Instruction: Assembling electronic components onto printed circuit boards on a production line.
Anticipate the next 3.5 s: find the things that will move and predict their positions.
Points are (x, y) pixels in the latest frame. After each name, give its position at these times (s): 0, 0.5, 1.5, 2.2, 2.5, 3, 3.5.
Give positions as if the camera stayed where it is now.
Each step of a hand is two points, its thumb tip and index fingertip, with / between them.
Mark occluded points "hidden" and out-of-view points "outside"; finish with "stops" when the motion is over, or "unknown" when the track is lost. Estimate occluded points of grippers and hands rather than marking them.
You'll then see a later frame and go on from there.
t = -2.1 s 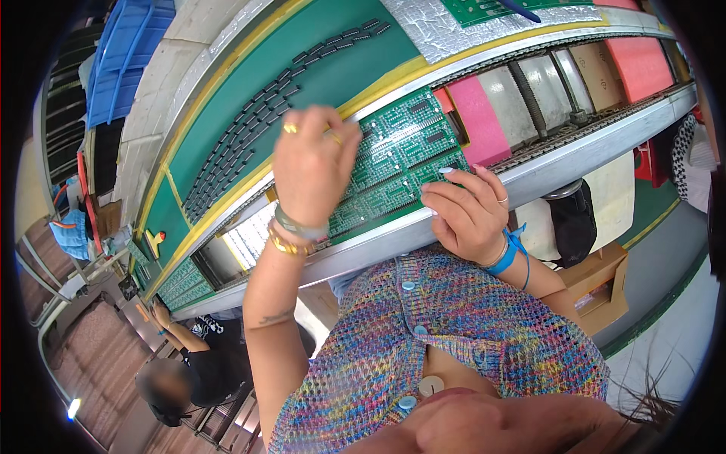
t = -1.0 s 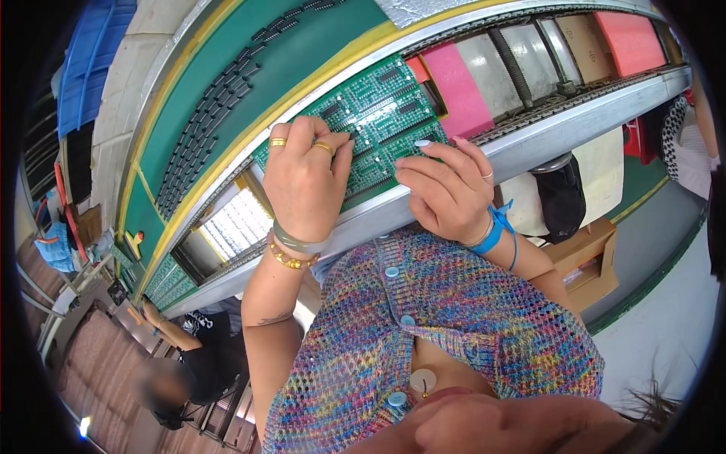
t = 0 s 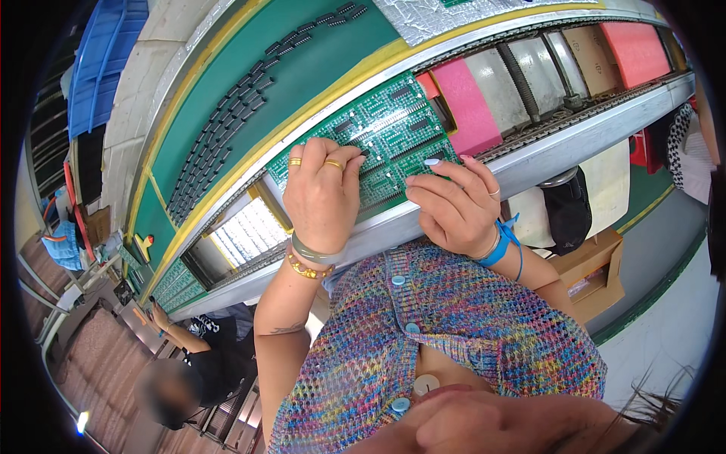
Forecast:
black IC chip: hidden hidden (337, 20) (380, 182) stops
left hand: (358, 161)/(357, 155) (360, 162)/(359, 152) (330, 26)/(328, 15) (376, 191)/(374, 185) (376, 193)/(374, 182) (375, 193)/(376, 184) (372, 207)/(371, 187)
right hand: (424, 202)/(412, 190) (423, 204)/(412, 194) (423, 202)/(412, 194) (427, 217)/(418, 215) (425, 220)/(417, 216) unknown

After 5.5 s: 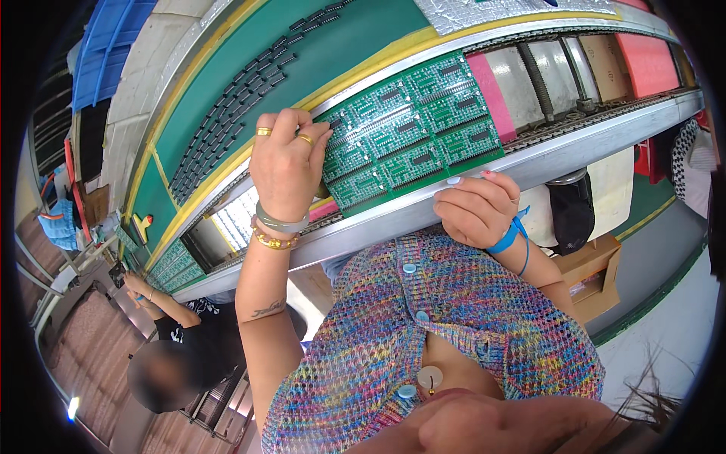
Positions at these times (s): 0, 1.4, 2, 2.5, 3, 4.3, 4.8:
left hand: (325, 136)/(325, 127) (346, 161)/(344, 150) (348, 162)/(346, 154) (348, 162)/(347, 153) (341, 162)/(342, 153) (363, 190)/(362, 184) (342, 201)/(344, 183)

